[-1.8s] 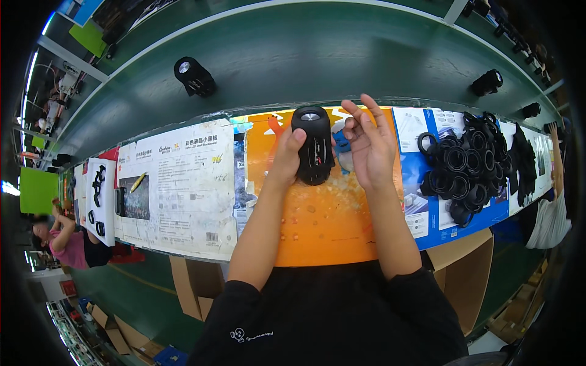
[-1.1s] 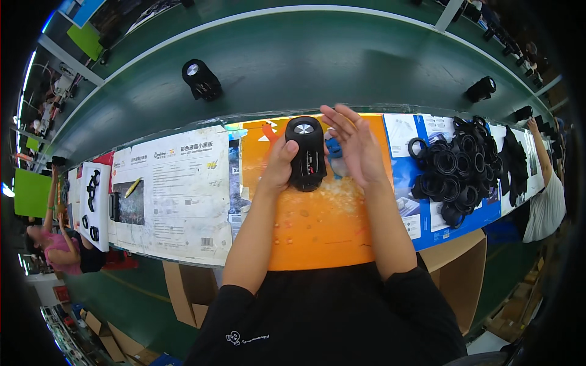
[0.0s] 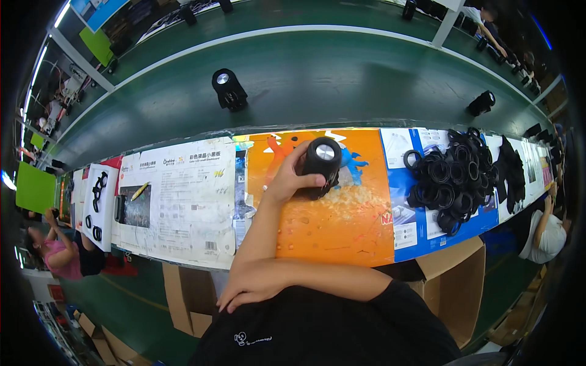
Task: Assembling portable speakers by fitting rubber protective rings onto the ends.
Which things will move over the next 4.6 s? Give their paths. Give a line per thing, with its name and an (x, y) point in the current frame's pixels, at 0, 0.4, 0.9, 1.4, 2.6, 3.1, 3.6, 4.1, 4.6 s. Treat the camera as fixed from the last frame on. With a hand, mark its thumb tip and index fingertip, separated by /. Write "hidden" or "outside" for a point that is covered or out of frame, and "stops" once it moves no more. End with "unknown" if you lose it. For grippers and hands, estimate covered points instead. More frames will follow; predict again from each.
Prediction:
black cylindrical portable speaker: (319, 167) (295, 152) (325, 101) (416, 93) stops
black cylindrical portable speaker: (229, 90) (229, 90) (229, 90) (229, 90) (239, 207) (254, 172) (271, 163) (269, 169) (273, 168)
left hand: (324, 180)/(323, 144) (295, 135)/(305, 127) (297, 134)/(296, 125) (283, 103)/(257, 93) (250, 187)/(256, 162) (253, 161)/(269, 127) (280, 170)/(286, 139) (282, 182)/(289, 145) (294, 186)/(294, 143)
right hand: (236, 311)/(225, 309) (347, 172)/(337, 158) (338, 93)/(347, 75) (358, 80)/(369, 62) (286, 212)/(286, 176) (289, 198)/(303, 158) (293, 204)/(308, 165) (296, 207)/(306, 167) (298, 209)/(309, 167)

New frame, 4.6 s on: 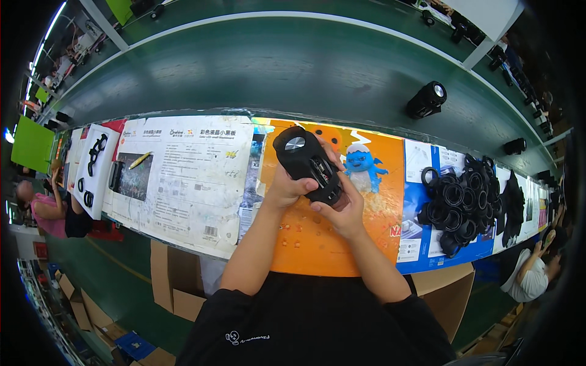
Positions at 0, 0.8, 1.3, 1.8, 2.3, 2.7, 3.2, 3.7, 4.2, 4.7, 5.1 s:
black cylindrical portable speaker: (309, 167) (317, 164) (325, 163) (318, 164) (315, 163) (321, 168) (316, 167) (329, 171) (327, 172) (326, 172) (338, 174)
black rubber ring: hidden hidden (440, 183) (388, 171) (359, 176) (350, 181) (347, 179) (337, 149) (334, 152) (333, 153) (328, 147)
left hand: (318, 186)/(321, 138) (307, 160)/(308, 137) (326, 160)/(316, 135) (298, 144)/(318, 129) (314, 148)/(318, 134) (330, 161)/(324, 141) (329, 157)/(323, 139) (345, 176)/(334, 146) (347, 179)/(336, 144) (344, 175)/(337, 142) (357, 184)/(343, 148)
right hand: (311, 207)/(328, 164) (314, 185)/(322, 165) (435, 186)/(437, 173) (396, 170)/(400, 162) (364, 193)/(366, 180) (359, 181)/(362, 176) (350, 191)/(351, 183) (354, 149)/(352, 145) (353, 166)/(341, 152) (359, 168)/(329, 159) (316, 133)/(316, 142)

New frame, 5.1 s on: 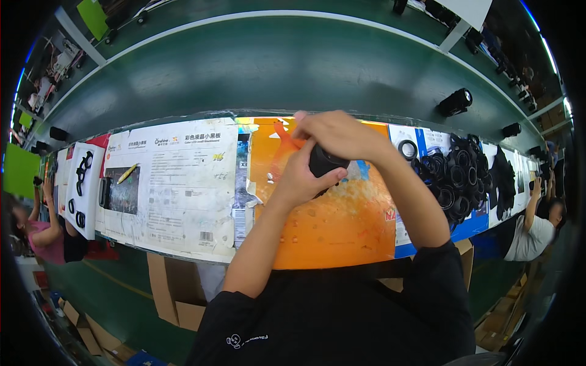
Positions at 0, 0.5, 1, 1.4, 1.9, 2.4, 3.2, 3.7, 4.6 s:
black cylindrical portable speaker: (327, 163) (329, 167) (304, 155) (299, 153) (305, 158) (309, 141) (266, 68) (281, 86) (281, 86)
black rubber ring: (317, 136) (309, 130) (302, 125) (294, 121) (307, 134) (319, 108) (265, 48) (283, 68) (283, 68)
left hand: (346, 172)/(328, 138) (350, 179)/(330, 145) (288, 134)/(314, 133) (272, 126)/(311, 133) (286, 144)/(310, 133) (311, 137)/(296, 121) (274, 70)/(266, 38) (144, 164)/(137, 157) (241, 276)/(242, 279)
right hand: (301, 126)/(301, 135) (309, 139)/(311, 147) (346, 113)/(326, 118) (336, 134)/(324, 137) (339, 134)/(336, 148) (382, 120)/(345, 105) (327, 145)/(318, 135) (255, 204)/(247, 200) (207, 261)/(193, 259)

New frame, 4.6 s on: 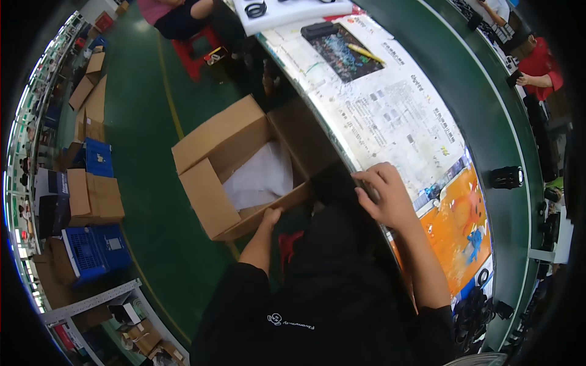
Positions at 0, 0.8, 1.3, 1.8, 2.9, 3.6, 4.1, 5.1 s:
white foam wrapping sheet: (260, 177) (266, 175) (273, 153) (281, 162) (284, 167) (293, 173) (297, 189) (278, 189)
left hand: (283, 209)/(277, 210) (298, 197)/(296, 194) (263, 168)/(260, 169) (270, 186)/(279, 180) (273, 184)/(287, 184) (277, 189)/(285, 195) (283, 186)/(283, 187) (253, 156)/(258, 152)
right hand: (363, 191)/(359, 177) (371, 202)/(366, 191) (366, 196)/(361, 183) (274, 195)/(291, 173) (287, 201)/(294, 183) (283, 210)/(288, 179) (293, 195)/(286, 181) (288, 164)/(284, 156)

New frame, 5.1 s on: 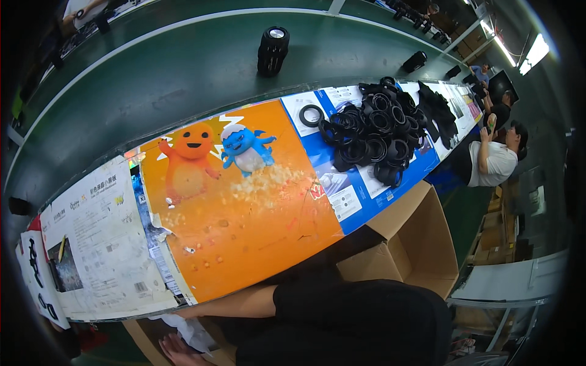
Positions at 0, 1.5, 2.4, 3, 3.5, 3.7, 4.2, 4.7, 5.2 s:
white foam wrapping sheet: (190, 331) hidden hidden (170, 332) stops
left hand: (164, 344)/(163, 337) (176, 306)/(177, 303) (241, 305)/(255, 282) (143, 137)/(140, 132) (158, 138)/(157, 132) (159, 140)/(162, 137) (151, 139)/(154, 138) (158, 140)/(160, 140) (160, 140)/(161, 139)
right hand: (168, 320)/(164, 318) (304, 287)/(289, 274) (250, 274)/(225, 277) (197, 115)/(191, 118) (196, 127)/(190, 126) (196, 128)/(189, 126) (196, 128)/(189, 128) (195, 130)/(189, 128) (196, 127)/(193, 125)

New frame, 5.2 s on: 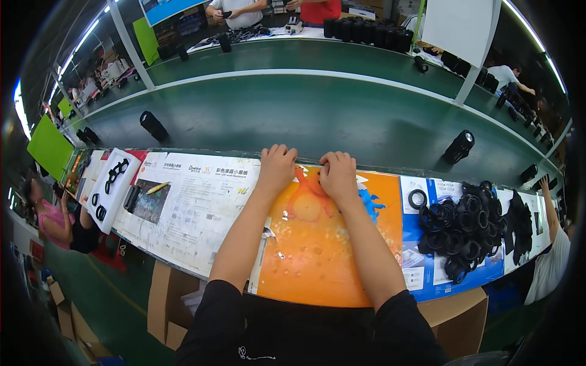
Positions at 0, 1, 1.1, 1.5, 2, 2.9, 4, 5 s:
black cylindrical portable speaker: (154, 126) (154, 126) (154, 126) (154, 126) (154, 126) (154, 126) (154, 126) (205, 120)
left hand: (291, 159)/(293, 158) (291, 160)/(292, 156) (291, 158)/(292, 155) (290, 152)/(292, 149) (216, 301)/(201, 272) (78, 265)/(77, 235) (237, 124)/(220, 104) (203, 108)/(199, 110)

